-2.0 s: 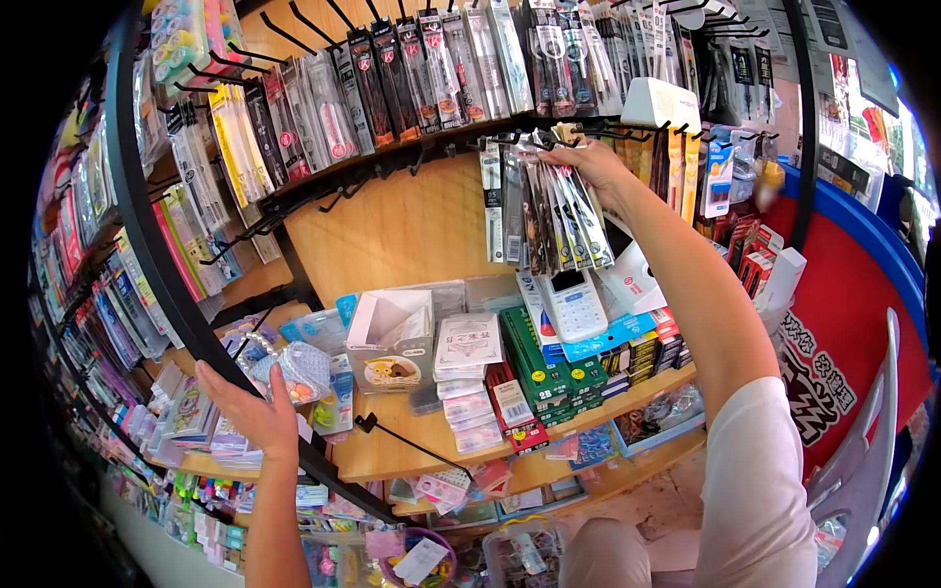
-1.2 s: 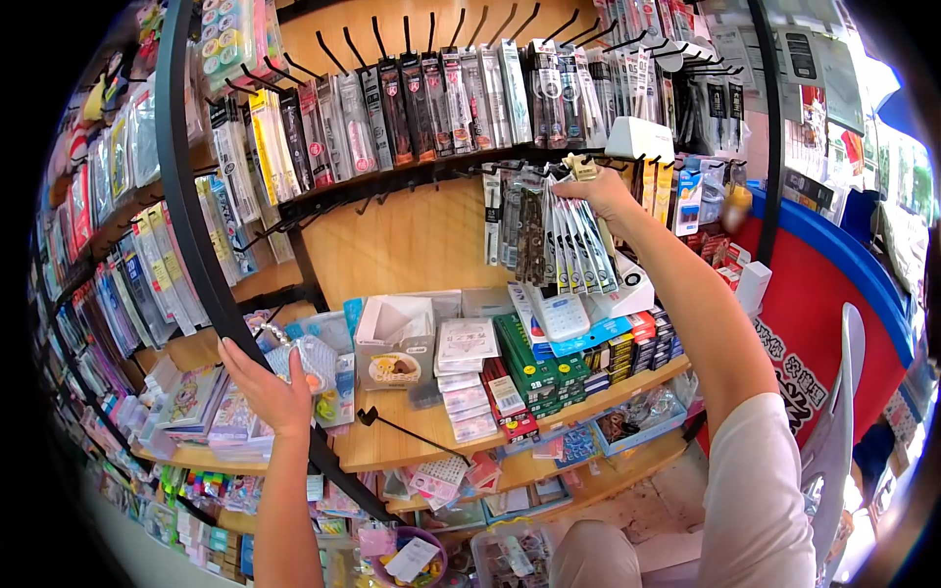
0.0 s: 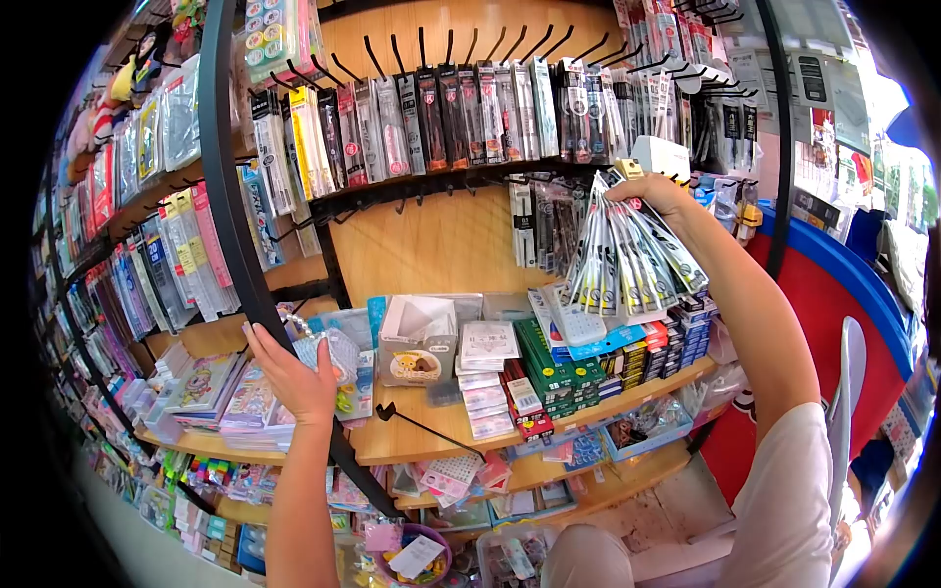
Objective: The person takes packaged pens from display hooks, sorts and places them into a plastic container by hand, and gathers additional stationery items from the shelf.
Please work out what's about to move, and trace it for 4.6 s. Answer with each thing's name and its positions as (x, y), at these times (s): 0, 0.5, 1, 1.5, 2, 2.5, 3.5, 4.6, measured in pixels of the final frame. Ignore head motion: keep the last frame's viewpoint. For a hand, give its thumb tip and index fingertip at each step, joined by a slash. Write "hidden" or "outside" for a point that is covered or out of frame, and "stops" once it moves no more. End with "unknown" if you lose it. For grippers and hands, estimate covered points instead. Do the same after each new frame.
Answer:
bunch of white-and-black pen packs: (625, 257) (587, 350) (439, 566) outside outside outside outside outside
bunch of gold pen packs: (632, 184) (571, 269) (419, 523) (419, 572) outside stops
left hand: (318, 340)/(257, 325) (324, 365)/(265, 333) (424, 564)/(404, 542) outside/(401, 587) outside outside outside outside
right hand: (610, 195)/(608, 196) (545, 294)/(540, 274) (397, 533)/(397, 516) (398, 576)/(399, 566) outside/(404, 580) (397, 587)/(399, 581) stops

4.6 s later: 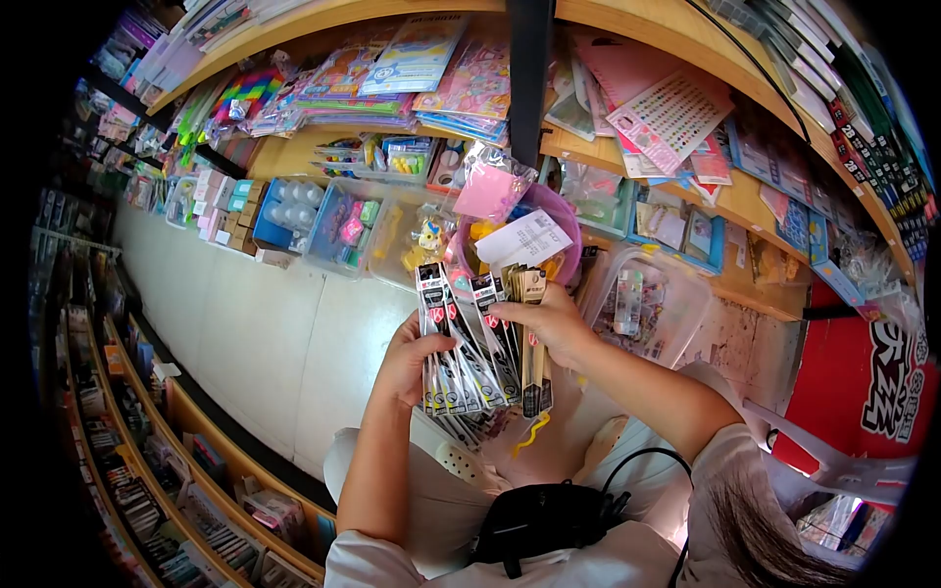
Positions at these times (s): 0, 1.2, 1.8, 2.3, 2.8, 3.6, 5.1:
bunch of white-and-black pen packs: (462, 350) (483, 362) (416, 315) (402, 315) (397, 315) (389, 319) (362, 325)
bunch of gold pen packs: (531, 341) (542, 355) (530, 362) (517, 384) (496, 378) (496, 377) (484, 383)
left hand: (453, 342)/(453, 312) (496, 355)/(492, 330) (406, 302)/(406, 293) (399, 301)/(394, 291) (395, 301)/(396, 287) (388, 308)/(386, 293) (356, 313)/(357, 298)
right hand: (495, 310)/(492, 292) (509, 319)/(508, 300) (496, 328)/(497, 328) (474, 361)/(479, 362) (432, 391)/(438, 363) (461, 428)/(441, 383) (467, 458)/(442, 437)

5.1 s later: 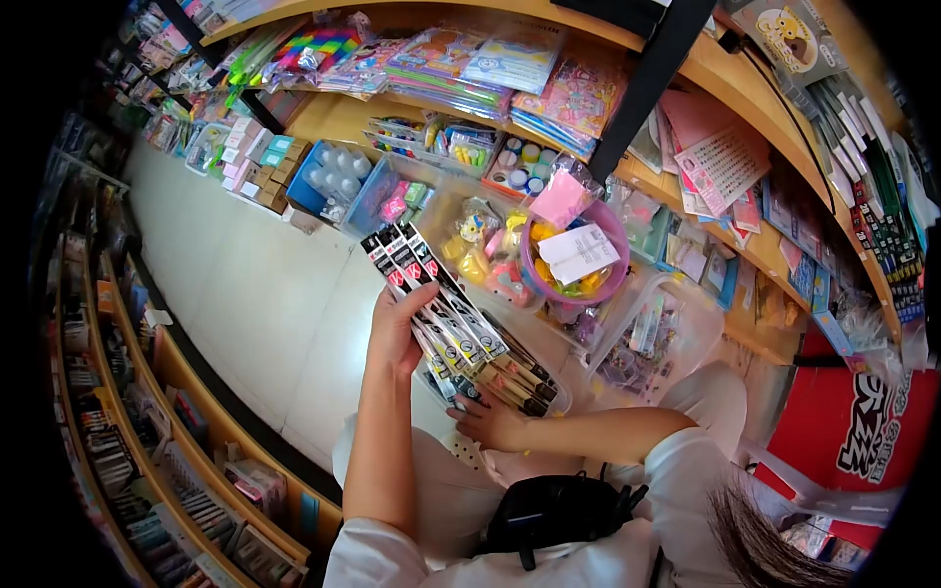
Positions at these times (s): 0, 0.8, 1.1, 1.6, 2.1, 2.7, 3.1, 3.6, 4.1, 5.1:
right hand: (483, 448)/(462, 426) (533, 408)/(528, 378) (525, 411)/(529, 372) (506, 404)/(511, 362) (508, 397)/(510, 370) (512, 377)/(521, 357) (506, 382)/(509, 352) (513, 382)/(520, 358) (502, 392)/(505, 377) (514, 375)/(521, 355)

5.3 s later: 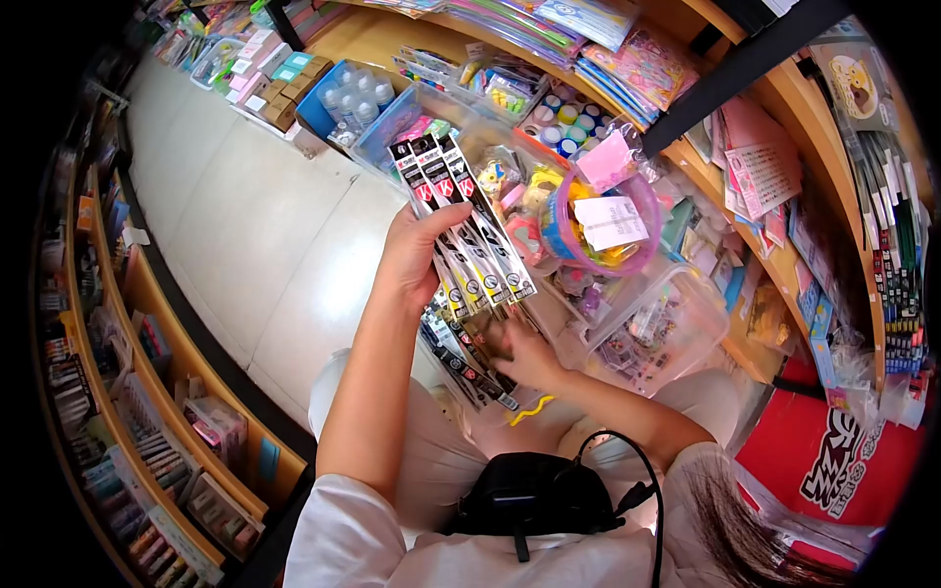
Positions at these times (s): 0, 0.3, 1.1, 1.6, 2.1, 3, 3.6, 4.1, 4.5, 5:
bunch of white-and-black pen packs: (463, 225) (462, 224) (508, 253) (532, 220) (511, 216) (498, 238) (417, 224) (428, 223) (432, 224) (416, 217)
bunch of gold and black pen packs: (494, 338) (477, 353) (558, 264) (556, 235) (501, 242) (516, 241) (432, 215) (442, 216) (444, 218) (429, 209)
single gold pen refill pack: hidden hidden hidden hidden hidden hidden hidden hidden (504, 315) (533, 291)
left hand: (466, 207)/(461, 194) (465, 206)/(462, 194) (530, 252)/(525, 231) (562, 221)/(548, 210) (523, 226)/(525, 225) (530, 220)/(529, 214) (413, 173)/(419, 170) (430, 176)/(430, 177) (434, 178)/(435, 179) (411, 170)/(416, 167)
right hand: (499, 362)/(505, 336) (487, 370)/(489, 340) (553, 300)/(567, 266) (548, 270)/(566, 242) (516, 303)/(532, 247) (525, 284)/(515, 268) (504, 353)/(519, 326) (505, 351)/(521, 331) (503, 352)/(516, 343) (523, 327)/(519, 314)

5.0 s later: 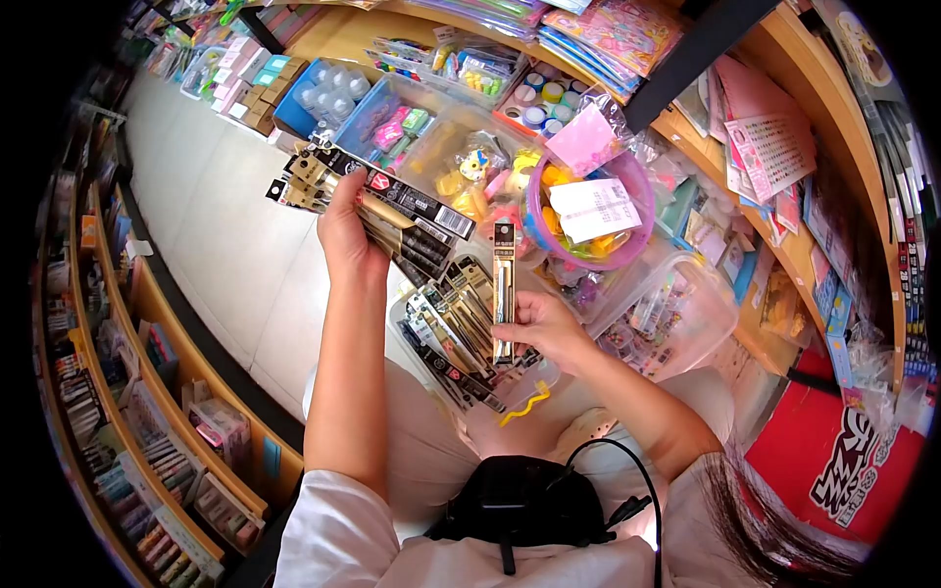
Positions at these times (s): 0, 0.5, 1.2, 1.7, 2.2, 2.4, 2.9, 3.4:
bunch of white-and-black pen packs: (369, 220) (389, 215) (398, 217) (404, 216) (404, 214) (398, 212) (403, 211) (402, 193)
bunch of gold and black pen packs: (382, 210) (403, 206) (412, 208) (419, 207) (418, 206) (411, 203) (415, 203) (419, 193)
single gold pen refill pack: (504, 291) (517, 293) (523, 299) (523, 305) (520, 304) (508, 313) (505, 315) hidden
left hand: (358, 172)/(367, 167) (381, 170)/(391, 166) (396, 168)/(401, 167) (403, 167)/(408, 167) (402, 167)/(409, 166) (394, 166)/(400, 165) (395, 166)/(399, 166) (402, 153)/(408, 163)
right hand: (493, 331)/(491, 317) (508, 339)/(497, 311) (512, 345)/(499, 317) (511, 346)/(507, 330) (510, 345)/(506, 325) (512, 354)/(518, 340) (521, 337)/(522, 329) (773, 384)/(767, 362)

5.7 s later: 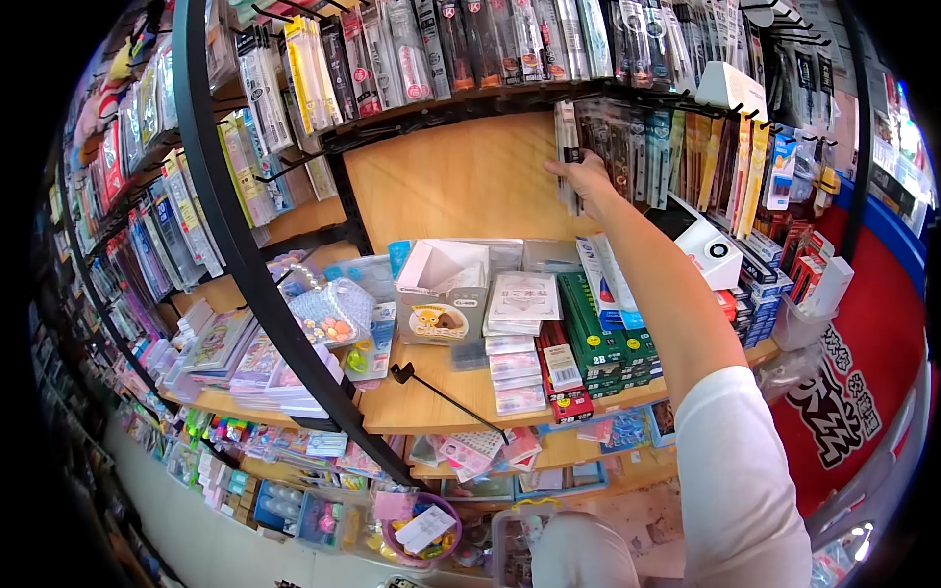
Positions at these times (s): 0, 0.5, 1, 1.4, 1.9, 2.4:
bunch of white-and-black pen packs: hidden hidden hidden (332, 573) outside outside
bunch of gold and black pen packs: hidden hidden hidden (337, 573) outside outside
white pen packs with black label: hidden (577, 163) (609, 163) (402, 511) (424, 582) outside

